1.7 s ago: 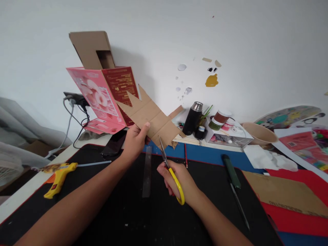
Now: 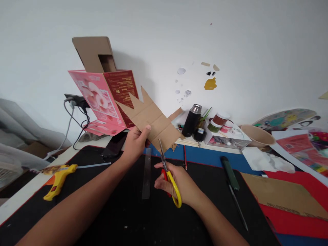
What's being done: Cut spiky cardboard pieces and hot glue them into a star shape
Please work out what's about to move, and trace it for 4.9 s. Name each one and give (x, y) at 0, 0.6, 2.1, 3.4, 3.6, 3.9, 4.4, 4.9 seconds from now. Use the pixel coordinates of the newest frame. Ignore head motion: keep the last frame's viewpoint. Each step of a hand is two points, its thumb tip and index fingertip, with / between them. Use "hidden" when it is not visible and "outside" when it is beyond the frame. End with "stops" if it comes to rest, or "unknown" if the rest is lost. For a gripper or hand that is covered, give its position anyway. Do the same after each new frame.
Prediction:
spiky brown cardboard piece: (152, 122) (155, 124) (156, 125) stops
left hand: (151, 125)/(147, 135) (155, 128)/(150, 138) (155, 129)/(150, 138) (156, 129)/(151, 138) (157, 130)/(152, 139) stops
right hand: (150, 186)/(154, 168) (155, 170)/(157, 175) (160, 167)/(159, 177) (151, 180)/(155, 167) (154, 173)/(156, 169) (156, 168)/(159, 175) stops

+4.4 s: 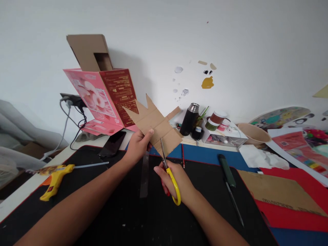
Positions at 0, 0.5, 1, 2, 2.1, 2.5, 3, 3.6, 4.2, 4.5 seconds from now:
right hand: (154, 167)/(158, 174) (155, 166)/(159, 174) (155, 165)/(159, 174) (156, 166)/(158, 175) (154, 168)/(157, 174) (148, 176)/(154, 167) (154, 166)/(159, 174) (156, 166)/(159, 175) (155, 167)/(158, 175) (150, 172)/(156, 171)

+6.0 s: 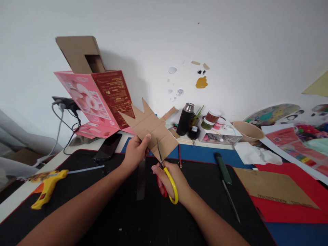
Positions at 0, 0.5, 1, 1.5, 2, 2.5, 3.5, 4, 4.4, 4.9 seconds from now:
spiky brown cardboard piece: (151, 128) (151, 129) (151, 128) (152, 129) (150, 128) (128, 115) (149, 131) (150, 129) (151, 128) (131, 111)
scissors with yellow and red handles: (164, 169) (164, 169) (163, 169) (163, 169) (163, 168) (158, 171) (179, 154) (177, 156) (173, 159) (161, 172)
left hand: (152, 134)/(147, 143) (152, 135)/(147, 143) (152, 134)/(148, 143) (152, 134)/(148, 143) (151, 134)/(147, 143) (128, 118)/(126, 125) (142, 124)/(145, 131) unknown
right hand: (151, 165)/(155, 174) (151, 166)/(155, 174) (152, 166)/(156, 175) (153, 166)/(156, 175) (151, 166)/(154, 174) (148, 172)/(149, 177) (172, 145)/(167, 153) (165, 151)/(168, 158) (162, 153)/(161, 159) (152, 177)/(146, 170)

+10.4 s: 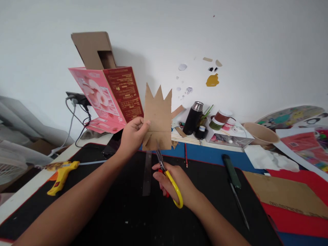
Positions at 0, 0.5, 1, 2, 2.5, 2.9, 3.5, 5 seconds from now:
right hand: (152, 173)/(152, 170) (151, 173)/(152, 173) (152, 172)/(157, 179) (156, 169)/(156, 175) (151, 175)/(157, 178) (148, 181)/(154, 172) (151, 173)/(156, 176) (158, 168)/(158, 175)

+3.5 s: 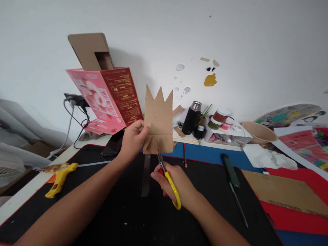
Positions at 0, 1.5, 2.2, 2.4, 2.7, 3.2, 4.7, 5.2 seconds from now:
right hand: (150, 174)/(155, 177) (157, 168)/(157, 175) (148, 179)/(154, 172) (145, 185)/(152, 170) (146, 184)/(153, 170) (146, 181)/(153, 171) (148, 177)/(155, 177) (153, 170)/(156, 177)

